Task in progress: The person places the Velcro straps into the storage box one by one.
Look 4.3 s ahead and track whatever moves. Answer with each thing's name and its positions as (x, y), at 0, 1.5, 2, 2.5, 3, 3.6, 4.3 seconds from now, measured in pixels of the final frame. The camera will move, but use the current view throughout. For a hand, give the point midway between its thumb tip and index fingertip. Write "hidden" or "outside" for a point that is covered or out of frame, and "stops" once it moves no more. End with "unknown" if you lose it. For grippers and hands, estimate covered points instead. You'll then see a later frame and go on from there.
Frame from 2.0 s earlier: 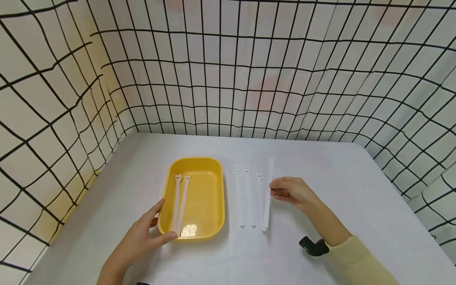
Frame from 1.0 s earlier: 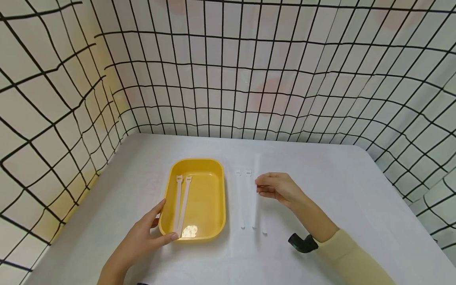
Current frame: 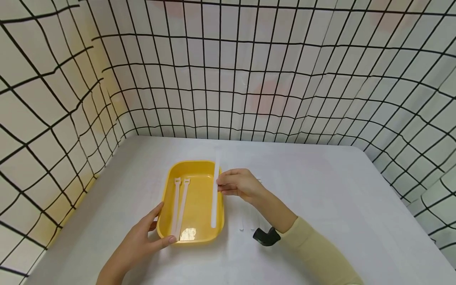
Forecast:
white Velcro strap: (215, 192) (191, 197) (188, 197) (188, 200) (189, 203) (191, 207) (193, 208)
right hand: (220, 180) (196, 188) (193, 191) (193, 194) (194, 200) (196, 204) (200, 203)

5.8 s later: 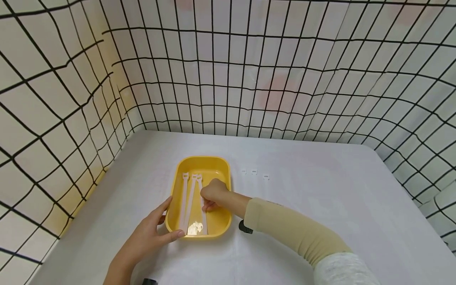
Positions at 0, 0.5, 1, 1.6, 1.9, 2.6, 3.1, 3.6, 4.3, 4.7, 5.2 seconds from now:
white Velcro strap: (268, 194) (268, 194) (268, 194) (268, 194) (268, 194) (268, 194) (268, 194) (269, 204) stops
right hand: (209, 197) (213, 176) (234, 172) (254, 176) (260, 178) (273, 185) (272, 192) (271, 197) (271, 198) (271, 195) (270, 192)

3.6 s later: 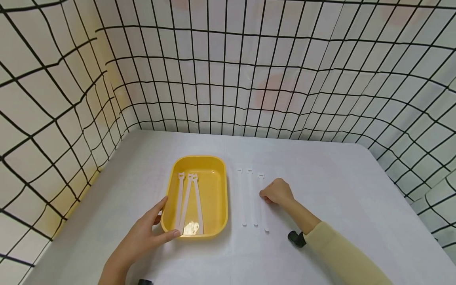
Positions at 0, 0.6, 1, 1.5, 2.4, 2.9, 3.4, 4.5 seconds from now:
white Velcro strap: (264, 203) (263, 203) (262, 201) (263, 200) (258, 195) (249, 195) (239, 193) (208, 190)
right hand: (267, 196) (267, 197) (267, 194) (266, 191) (262, 181) (253, 181) (241, 178) (213, 175)

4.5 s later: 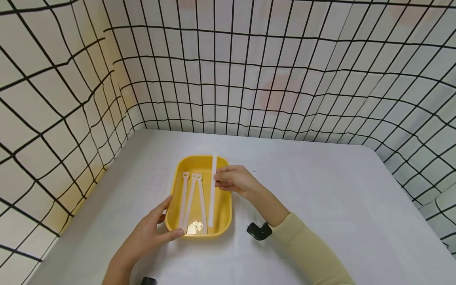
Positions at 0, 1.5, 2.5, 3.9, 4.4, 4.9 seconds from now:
white Velcro strap: (213, 190) (205, 187) (208, 197) (213, 201) (217, 203) (218, 202)
right hand: (218, 175) (208, 173) (214, 185) (219, 191) (218, 185) unknown

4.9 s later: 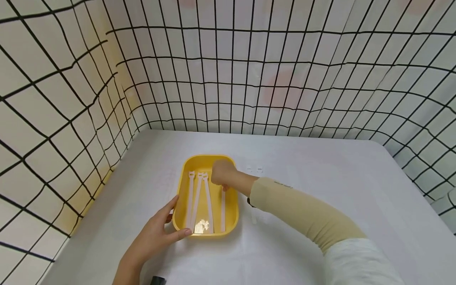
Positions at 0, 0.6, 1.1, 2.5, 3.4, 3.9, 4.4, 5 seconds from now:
white Velcro strap: (260, 172) (260, 172) (260, 172) (260, 172) (263, 196) (264, 196) (264, 194) (264, 183)

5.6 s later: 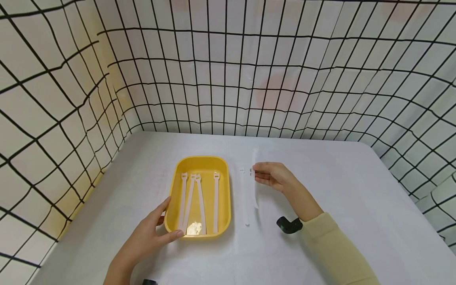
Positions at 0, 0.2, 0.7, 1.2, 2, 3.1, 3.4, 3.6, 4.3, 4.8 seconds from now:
white Velcro strap: (254, 180) (251, 180) (242, 182) (227, 184) (211, 187) (205, 189) (205, 191) (204, 193) (208, 197) (211, 201)
right hand: (257, 167) (255, 166) (244, 165) (230, 168) (214, 175) (210, 179) (210, 179) (211, 183) (214, 185) (215, 187)

